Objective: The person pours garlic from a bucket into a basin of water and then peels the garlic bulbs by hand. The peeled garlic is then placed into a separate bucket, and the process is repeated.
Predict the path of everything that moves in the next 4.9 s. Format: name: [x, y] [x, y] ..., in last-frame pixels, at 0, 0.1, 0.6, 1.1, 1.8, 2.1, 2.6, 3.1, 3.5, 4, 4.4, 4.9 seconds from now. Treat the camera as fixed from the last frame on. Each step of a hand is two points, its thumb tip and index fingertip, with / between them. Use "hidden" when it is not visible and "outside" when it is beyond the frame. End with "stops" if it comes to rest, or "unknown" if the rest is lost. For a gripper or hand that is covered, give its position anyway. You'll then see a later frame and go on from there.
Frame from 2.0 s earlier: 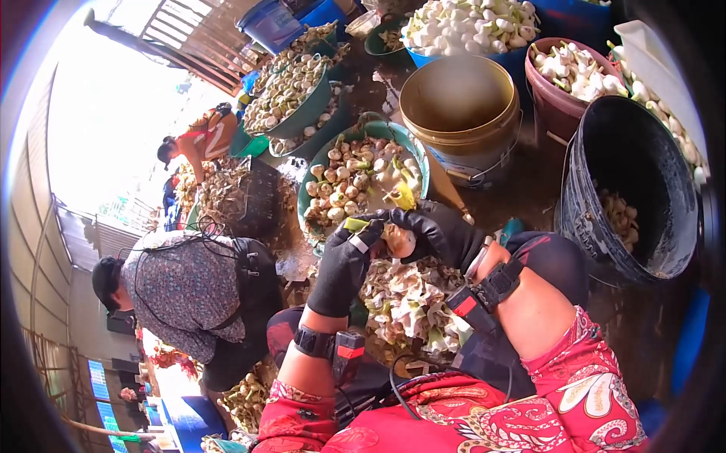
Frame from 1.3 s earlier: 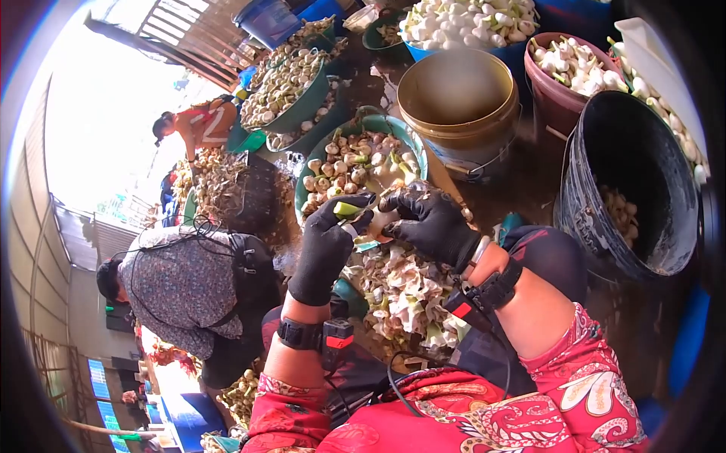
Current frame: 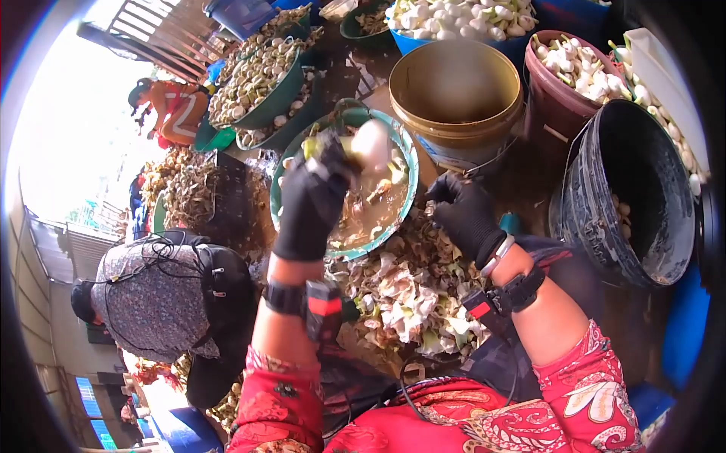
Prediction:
garlic bulb with green stem: [368, 144] [390, 64] hidden hidden hidden hidden hidden hidden hidden hidden hidden hidden
large reddish garlic bulb: hidden hidden hidden [372, 213] [381, 229] [376, 229] [381, 235] [381, 223] [388, 228] [388, 240] [392, 239] [372, 238]
left hand: [339, 158]/[346, 144] [326, 119]/[338, 109] [360, 211]/[358, 196] [359, 213]/[364, 207] [352, 250]/[356, 233] [350, 224]/[360, 227] [360, 242]/[363, 230] [360, 234]/[363, 223] [371, 249]/[374, 240] [363, 245]/[366, 235] [349, 239]/[347, 220] [344, 235]/[359, 230]
right hand: [431, 201]/[433, 198] [430, 213]/[427, 206] [446, 193]/[443, 185] [410, 213]/[412, 197] [385, 229]/[377, 207] [363, 250]/[378, 201] [386, 217]/[375, 222] [379, 241]/[376, 202] [398, 199]/[374, 210] [393, 222]/[377, 237] [391, 243]/[371, 234] [407, 198]/[396, 188]

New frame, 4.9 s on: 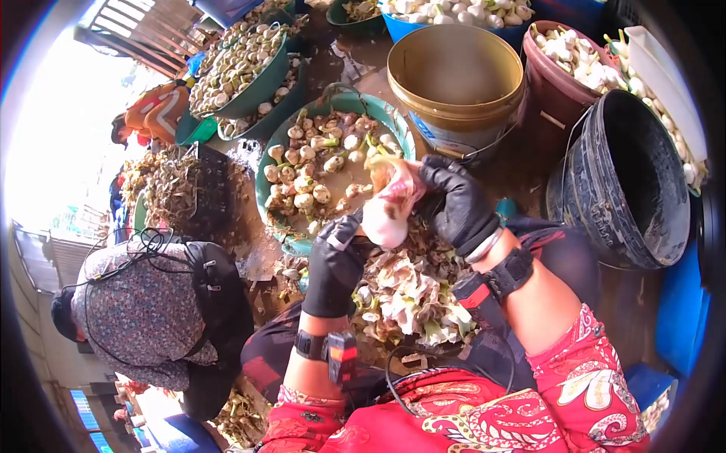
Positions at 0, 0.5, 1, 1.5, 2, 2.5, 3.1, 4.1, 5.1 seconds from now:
large reddish garlic bulb: [385, 223] [355, 206] [360, 203] hidden hidden hidden hidden hidden hidden
brownish garlic bulb with stem: [353, 190] [358, 187] [363, 184] [368, 182] [363, 182] [379, 214] [398, 201] [409, 213] [363, 187]
left hand: [352, 220]/[368, 215] [336, 226]/[342, 220] [349, 214]/[350, 199] [370, 191]/[370, 177] [357, 196]/[356, 192] [365, 212]/[370, 198] [376, 211]/[378, 201] [373, 219]/[381, 203] [345, 204]/[347, 197]
right hand: [422, 178]/[410, 167] [416, 214]/[425, 218] [436, 182]/[429, 187] [424, 227]/[422, 223] [393, 213]/[393, 197] [387, 231]/[376, 195] [398, 222]/[401, 176] [406, 220]/[394, 220] [412, 263]/[416, 259]

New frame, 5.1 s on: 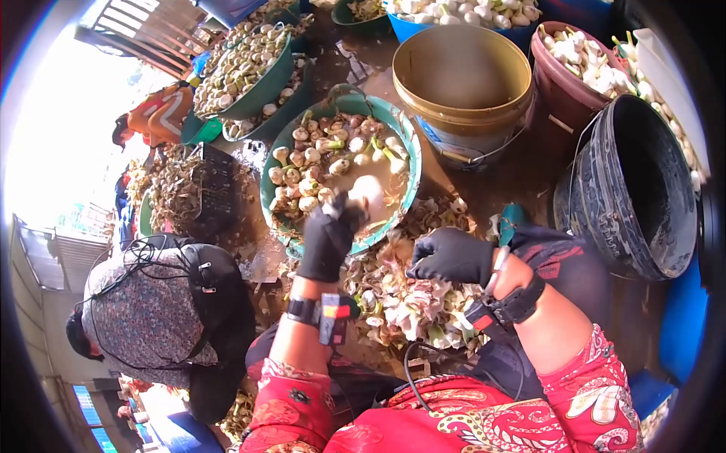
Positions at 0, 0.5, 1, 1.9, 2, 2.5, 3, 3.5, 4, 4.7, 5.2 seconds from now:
small pinkish garlic bulb: hidden [346, 206] [356, 199] [389, 219] [394, 223] [402, 221] [408, 232] [401, 218] [395, 239] [397, 236] [371, 222]
small paring knife: hidden hidden hidden [365, 230] [371, 234] [377, 231] [382, 237] [375, 230] [365, 237] hidden hidden
left hand: [348, 211]/[351, 204] [344, 221]/[343, 211] [348, 210]/[351, 203] [376, 228]/[382, 218] [380, 231]/[385, 222] [383, 236]/[385, 218] [389, 241]/[392, 227] [379, 234]/[388, 227] [375, 242]/[378, 231] [381, 240]/[386, 218] [358, 231]/[360, 225]
right hand: [415, 273]/[420, 269] [417, 214]/[417, 215] [403, 223]/[403, 203] [395, 218]/[390, 200] [406, 212]/[393, 203] [410, 211]/[399, 198] [410, 236]/[410, 238] [392, 233]/[409, 218] [405, 233]/[397, 240] [410, 215]/[401, 229] [422, 219]/[418, 213]

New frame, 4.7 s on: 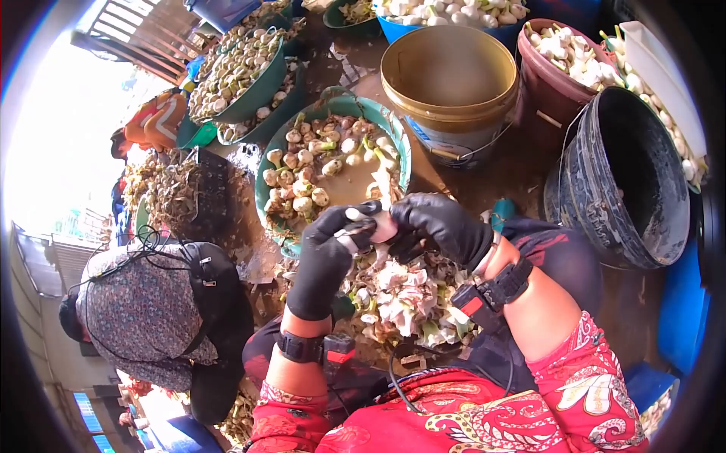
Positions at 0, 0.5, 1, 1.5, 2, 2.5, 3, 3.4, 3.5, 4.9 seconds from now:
small pinkish garlic bulb: [382, 226] [359, 215] [391, 208] [394, 205] [373, 188] hidden hidden hidden hidden hidden
garlic bulb with long green stem: hidden hidden hidden hidden hidden [353, 210] [367, 205] [397, 201] [395, 199] [389, 249]
small paring knife: hidden hidden hidden hidden hidden hidden hidden [348, 242] [363, 268] hidden
left hand: [367, 229]/[372, 209] [346, 224]/[348, 218] [384, 234]/[392, 215] [375, 219]/[374, 205] [366, 202]/[365, 183] [353, 218]/[346, 205] [360, 222]/[363, 214] [351, 253]/[355, 244] [360, 265]/[362, 251] [369, 227]/[373, 215]
right hand: [395, 206]/[387, 221] [407, 210]/[403, 205] [406, 209]/[409, 216] [408, 196]/[410, 208] [432, 182]/[437, 181] [423, 201]/[423, 201] [396, 207]/[394, 185] [392, 216]/[387, 192] [394, 206]/[393, 193] [389, 227]/[374, 243]

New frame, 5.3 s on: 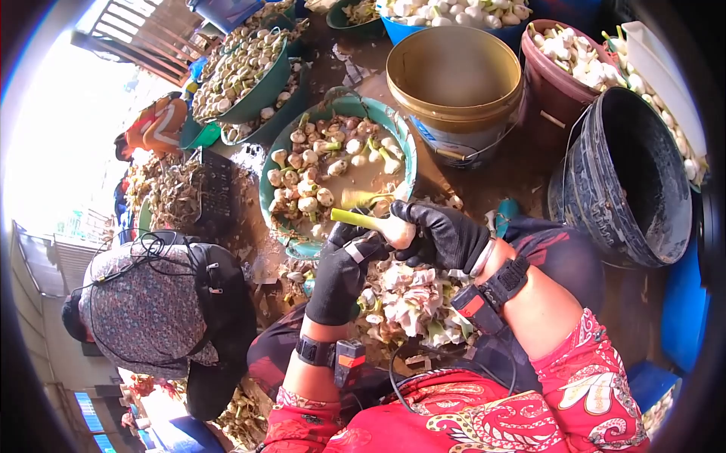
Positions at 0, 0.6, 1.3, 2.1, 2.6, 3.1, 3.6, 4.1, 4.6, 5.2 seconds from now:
garlic bulb with long green stem: [396, 231] [353, 219] [402, 217] [396, 217] [370, 201] [451, 53] hidden hidden hidden hidden
round garlic bulb with green stem: hidden hidden hidden hidden hidden [313, 223] [340, 219] [376, 215] [391, 212] [399, 214]
left hand: [379, 244]/[380, 219] [337, 217]/[344, 218] [390, 217]/[389, 198] [370, 214]/[371, 197] [342, 195]/[353, 191] [314, 185]/[320, 180] [328, 231]/[331, 228] [346, 212]/[357, 213] [361, 216]/[367, 209] [367, 239]/[370, 232]
right hand: [400, 216]/[384, 223] [435, 183]/[434, 190] [412, 222]/[406, 205] [416, 209]/[407, 196] [432, 244]/[433, 241] [428, 258]/[431, 257] [401, 227]/[406, 215] [372, 237]/[373, 198] [388, 229]/[382, 193] [411, 202]/[393, 200]

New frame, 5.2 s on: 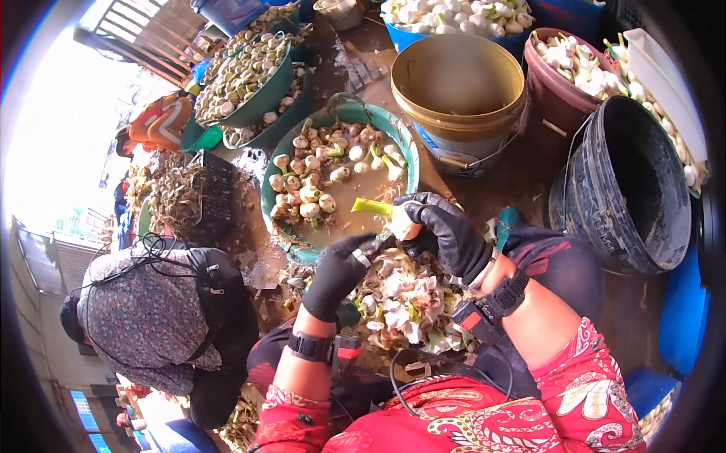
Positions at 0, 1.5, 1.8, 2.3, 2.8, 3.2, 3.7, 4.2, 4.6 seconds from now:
round garlic bulb with green stem: [404, 221] [396, 249] [375, 231] [378, 234] [385, 238] [355, 217] [405, 54] hidden hidden
garlic bulb with thick stem: hidden hidden hidden hidden hidden hidden hidden [306, 207] [323, 193]
left hand: [370, 246]/[373, 238] [364, 234]/[368, 233] [343, 224]/[349, 217] [358, 229]/[361, 218] [366, 225]/[367, 216] [345, 222]/[340, 207] [313, 143]/[314, 124] [308, 205]/[297, 202] [318, 184]/[312, 187]
right hand: [416, 209]/[398, 207] [394, 224]/[387, 224] [388, 245]/[392, 235] [399, 245]/[392, 237] [396, 242]/[389, 219] [412, 245]/[420, 239] [420, 229]/[417, 221] [430, 117]/[427, 110] [414, 126]/[419, 110]

